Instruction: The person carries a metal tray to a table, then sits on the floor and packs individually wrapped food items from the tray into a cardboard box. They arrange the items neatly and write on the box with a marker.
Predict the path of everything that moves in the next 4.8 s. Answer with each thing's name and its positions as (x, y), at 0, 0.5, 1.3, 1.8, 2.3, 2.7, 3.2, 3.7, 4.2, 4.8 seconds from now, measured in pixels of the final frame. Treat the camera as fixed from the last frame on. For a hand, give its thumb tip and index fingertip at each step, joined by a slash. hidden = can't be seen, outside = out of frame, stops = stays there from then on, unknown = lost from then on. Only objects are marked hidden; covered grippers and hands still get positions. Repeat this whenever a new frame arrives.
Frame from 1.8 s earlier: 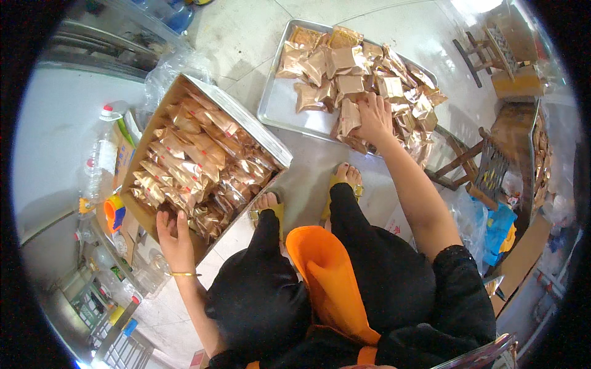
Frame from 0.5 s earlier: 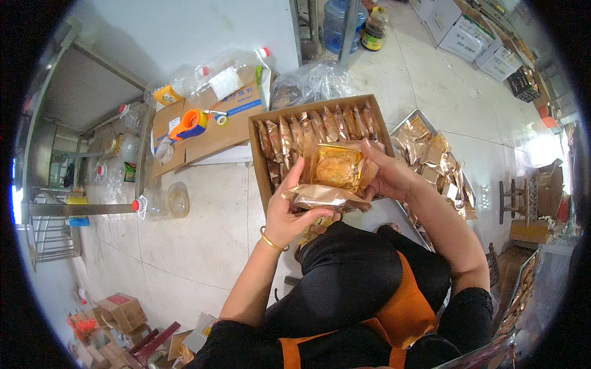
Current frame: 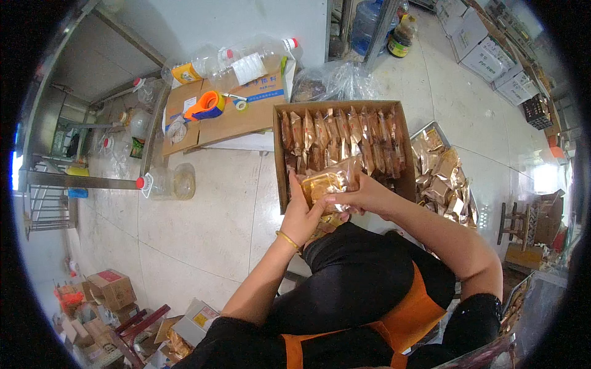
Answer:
pair of gold-wrapped pastries: (330, 186) (303, 169) hidden hidden hidden hidden hidden hidden hidden hidden
gold-wrapped pastry: hidden hidden (473, 214) (462, 201) (388, 148) (295, 169) hidden hidden hidden hidden
gold-wrapped pastry: hidden hidden hidden hidden hidden hidden hidden hidden (441, 170) (433, 179)
left hand: (327, 196)/(297, 168) (322, 179)/(305, 156) (299, 157)/(288, 147) (296, 163)/(278, 153) (321, 175)/(307, 159) (336, 177)/(327, 166) (328, 182)/(322, 173) (304, 177)/(292, 153) (328, 150)/(325, 136) (343, 159)/(338, 148)
right hand: (333, 204)/(337, 184) (298, 163)/(322, 151) (458, 224)/(463, 221) (457, 209)/(465, 214) (398, 164)/(400, 132) (283, 152)/(287, 146) (283, 160)/(283, 163) (462, 160)/(463, 160) (436, 183)/(450, 164) (430, 189)/(447, 176)

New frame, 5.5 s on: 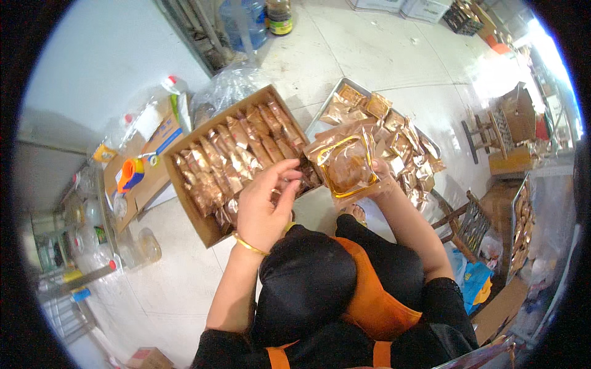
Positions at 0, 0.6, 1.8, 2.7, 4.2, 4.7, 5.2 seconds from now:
gold-wrapped pastry: (345, 164) (307, 164) (310, 171) stops
gold-wrapped pastry: (344, 137) (235, 187) (289, 177) (299, 173) hidden hidden hidden
pair of gold-wrapped pastries: hidden hidden hidden hidden (375, 107) (373, 108) (355, 119)
left hand: (294, 185)/(294, 164) (233, 196)/(246, 179) (282, 167)/(283, 181) (303, 183)/(303, 182) (293, 194)/(285, 195) (293, 190)/(285, 194) (295, 195)/(290, 197)
right hand: (365, 161)/(341, 155) (318, 129)/(283, 151) (301, 162)/(314, 176) (308, 166)/(318, 162) (383, 113)/(387, 95) (368, 110)/(376, 99) (348, 132)/(356, 109)

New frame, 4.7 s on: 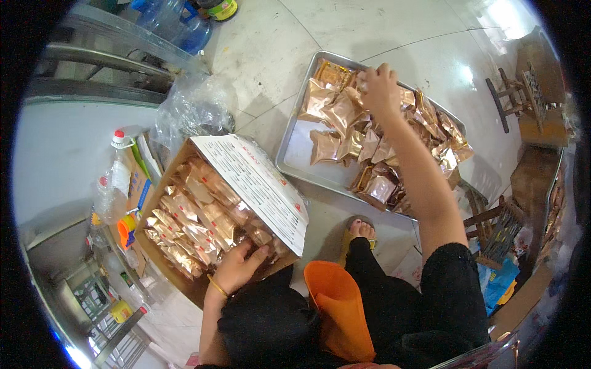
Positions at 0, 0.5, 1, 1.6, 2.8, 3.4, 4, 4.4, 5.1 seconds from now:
pair of gold-wrapped pastries: (368, 85) (345, 106) (369, 108) (222, 263) (267, 220) (252, 242) stops
gold-wrapped pastry: hidden hidden hidden hidden hidden (407, 121) (425, 123) (400, 156) (412, 242)
left hand: (266, 249)/(263, 244) (268, 258)/(269, 251) (244, 271)/(248, 256) (234, 274)/(226, 267) (264, 227)/(265, 223) (250, 247)/(248, 251) (248, 250)/(248, 254) (246, 252)/(247, 252) (249, 251)/(247, 246)
right hand: (361, 91)/(369, 73) (339, 126)/(343, 92) (379, 117)/(379, 99) (222, 298)/(223, 262) (357, 93)/(362, 102) (395, 142)/(420, 122) (440, 140)/(438, 137) (397, 171)/(410, 146) (404, 235)/(421, 237)

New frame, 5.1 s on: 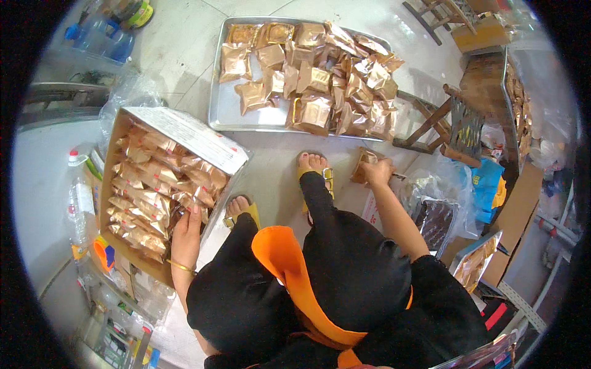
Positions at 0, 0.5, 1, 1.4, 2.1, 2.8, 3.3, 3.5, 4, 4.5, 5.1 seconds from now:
gold-wrapped pastry: (368, 166) (377, 157) (124, 277) (145, 253) (169, 215) (197, 204) hidden hidden hidden hidden hidden
gold-wrapped pastry: (377, 170) (385, 146) (170, 158) (158, 189) (187, 184) (206, 195) hidden hidden hidden hidden hidden
pair of gold-wrapped pastries: hidden hidden hidden hidden hidden hidden (356, 119) (356, 119) (356, 119) (358, 113) (199, 228)
left hand: (196, 204)/(200, 207) (189, 238)/(190, 225) (140, 288)/(128, 256) (148, 264)/(133, 235) (165, 223)/(180, 223) (198, 198)/(201, 212) (186, 228)/(187, 244) (188, 226)/(188, 243) (186, 234)/(184, 248) (182, 245)/(184, 253) (174, 253)/(144, 198)
right hand: (364, 163)/(383, 161) (364, 154)/(386, 140) (118, 189)/(129, 181) (135, 201)/(143, 186) (178, 221)/(185, 188) (197, 81)/(197, 83) (350, 101)/(369, 84) (352, 100)/(369, 87) (356, 134)/(357, 110) (346, 130)/(356, 108) (184, 165)/(179, 213)

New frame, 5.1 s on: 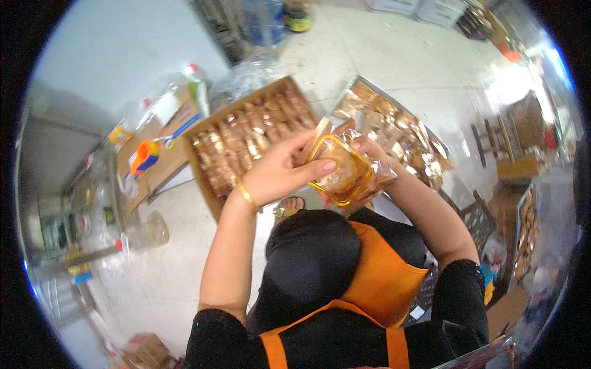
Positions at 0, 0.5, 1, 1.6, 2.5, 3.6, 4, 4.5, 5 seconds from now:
pair of gold-wrapped pastries: (346, 166) (256, 184) (255, 186) (246, 196) (257, 189) stops
pair of gold-wrapped pastries: hidden hidden hidden hidden (408, 173) (416, 166) (423, 156) (337, 143) (152, 191)
left hand: (327, 166)/(318, 131) (243, 178)/(248, 182) (249, 187)/(245, 194) (245, 181)/(234, 205) (260, 193)/(247, 198) (238, 200)/(233, 206) (268, 185)/(265, 183) (314, 134)/(318, 126) (149, 194)/(174, 161)
right hand: (354, 135)/(316, 158) (261, 181)/(260, 170) (246, 175)/(264, 171) (247, 185)/(262, 196) (441, 143)/(445, 148) (397, 177)/(421, 179) (431, 171)/(404, 156) (393, 132)/(367, 149) (371, 183)/(378, 169)

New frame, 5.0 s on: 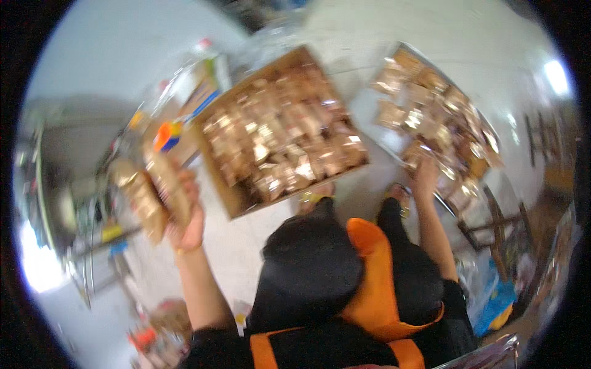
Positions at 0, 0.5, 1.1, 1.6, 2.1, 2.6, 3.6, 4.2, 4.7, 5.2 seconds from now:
pair of gold-wrapped pastries: (152, 192) (195, 217) (211, 205) (217, 209) (217, 192) (245, 186) hidden hidden hidden hidden
gold-wrapped pastry: (420, 159) (319, 147) (267, 175) (251, 170) (251, 170) (243, 147) (237, 191) (246, 193) (242, 191) hidden
left hand: (145, 201)/(169, 160) (178, 221)/(199, 193) (225, 191)/(210, 174) (215, 165)/(230, 166) (235, 184)/(235, 174) (264, 172)/(273, 179) (291, 183)/(269, 188) (298, 188)/(285, 176) (298, 197)/(277, 181) (277, 215)/(263, 197)
right hand: (414, 169)/(423, 154) (334, 140)/(335, 129) (258, 164)/(262, 163) (244, 171)/(251, 162) (250, 184)/(255, 151) (245, 153)/(246, 129) (236, 188)/(241, 166) (246, 185)/(249, 184) (250, 187)/(249, 178) (363, 179)/(358, 143)

